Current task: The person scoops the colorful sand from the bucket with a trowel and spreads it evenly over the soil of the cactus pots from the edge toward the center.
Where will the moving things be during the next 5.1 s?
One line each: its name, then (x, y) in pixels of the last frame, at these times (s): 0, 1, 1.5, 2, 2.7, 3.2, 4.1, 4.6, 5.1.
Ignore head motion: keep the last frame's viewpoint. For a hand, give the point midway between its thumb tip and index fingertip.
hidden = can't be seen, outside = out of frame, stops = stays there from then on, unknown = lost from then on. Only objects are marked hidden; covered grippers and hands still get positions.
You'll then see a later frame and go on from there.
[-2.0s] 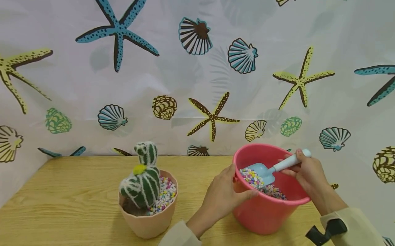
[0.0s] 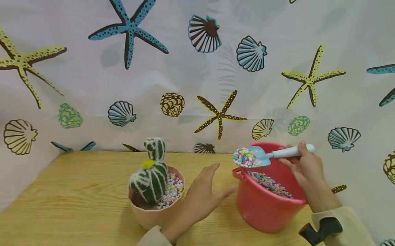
light blue plastic trowel: (270, 155) (235, 157) (224, 157) (219, 158) (215, 158) (213, 159) (206, 163) (207, 164) (206, 168)
left hand: (214, 168) (180, 189) (150, 201) (135, 183) (144, 179) (141, 184) (143, 186) (145, 183) (147, 184)
right hand: (279, 138) (245, 139) (235, 140) (231, 138) (227, 140) (225, 140) (216, 142) stops

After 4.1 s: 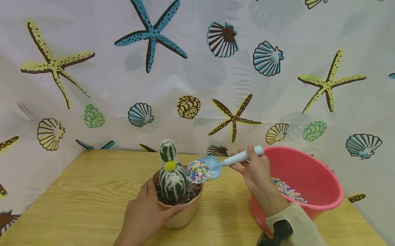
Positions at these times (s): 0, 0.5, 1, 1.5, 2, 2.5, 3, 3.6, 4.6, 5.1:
light blue plastic trowel: (222, 164) (222, 165) (222, 169) (220, 170) (221, 168) (222, 166) (223, 162) (214, 160) (212, 167) (217, 165)
left hand: (160, 184) (162, 181) (164, 182) (164, 179) stops
right hand: (232, 144) (232, 145) (230, 146) (227, 144) (228, 141) (228, 139) (226, 136) (215, 136) (211, 138) (219, 137)

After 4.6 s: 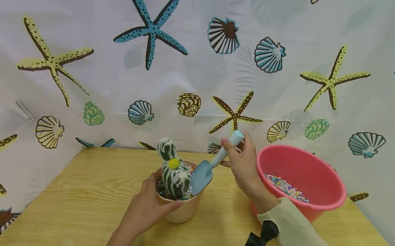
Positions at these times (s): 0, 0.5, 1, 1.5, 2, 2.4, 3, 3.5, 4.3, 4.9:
light blue plastic trowel: (212, 165) (218, 164) (226, 161) (241, 163) (265, 161) (279, 159) (306, 155) (311, 165) (317, 174) (304, 170)
left hand: (163, 176) (165, 176) (160, 178) (161, 177) (162, 192) (180, 198) (212, 194) (227, 178) (240, 167) (251, 162)
right hand: (212, 137) (219, 135) (228, 134) (242, 135) (266, 132) (284, 129) (312, 127) (299, 137) (298, 143) (285, 143)

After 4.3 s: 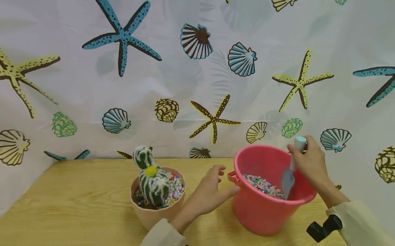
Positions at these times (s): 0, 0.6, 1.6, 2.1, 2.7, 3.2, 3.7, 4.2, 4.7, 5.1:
light blue plastic trowel: (292, 171) (281, 168) (280, 162) (283, 169) (276, 169) (275, 170) (274, 170) (273, 172) (272, 173) (271, 169)
left hand: (219, 170) (229, 164) (232, 164) stops
right hand: (274, 142) (262, 143) (264, 139) (273, 145) (264, 147) (267, 143) stops

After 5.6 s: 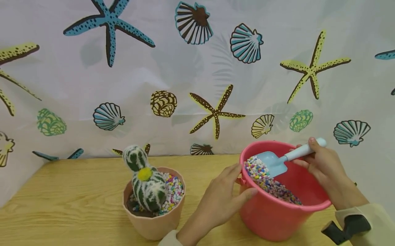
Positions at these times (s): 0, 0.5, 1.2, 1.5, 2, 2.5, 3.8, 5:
light blue plastic trowel: (283, 159) (285, 152) (290, 151) (279, 149) (262, 152) (244, 154) (221, 158) (215, 159)
left hand: (237, 169) (226, 184) (182, 208) (157, 210) (131, 192) (129, 181) (136, 182) (138, 185)
right hand: (285, 136) (290, 133) (297, 132) (286, 130) (270, 132) (255, 133) (234, 135) (226, 135)

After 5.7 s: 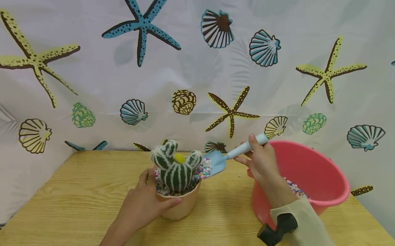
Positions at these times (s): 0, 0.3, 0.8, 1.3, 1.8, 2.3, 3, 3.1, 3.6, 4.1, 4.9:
light blue plastic trowel: (226, 157) (222, 160) (217, 158) (217, 156) (220, 153) (223, 155) (249, 150) (252, 149) (273, 146) (299, 146) (312, 161)
left hand: (161, 174) (160, 173) (160, 172) (162, 172) (161, 172) (157, 175) (162, 183) (166, 187) (193, 188) (217, 176) (235, 164)
right hand: (234, 135) (230, 136) (221, 134) (218, 131) (220, 128) (226, 129) (254, 124) (258, 123) (281, 121) (310, 122) (302, 135)

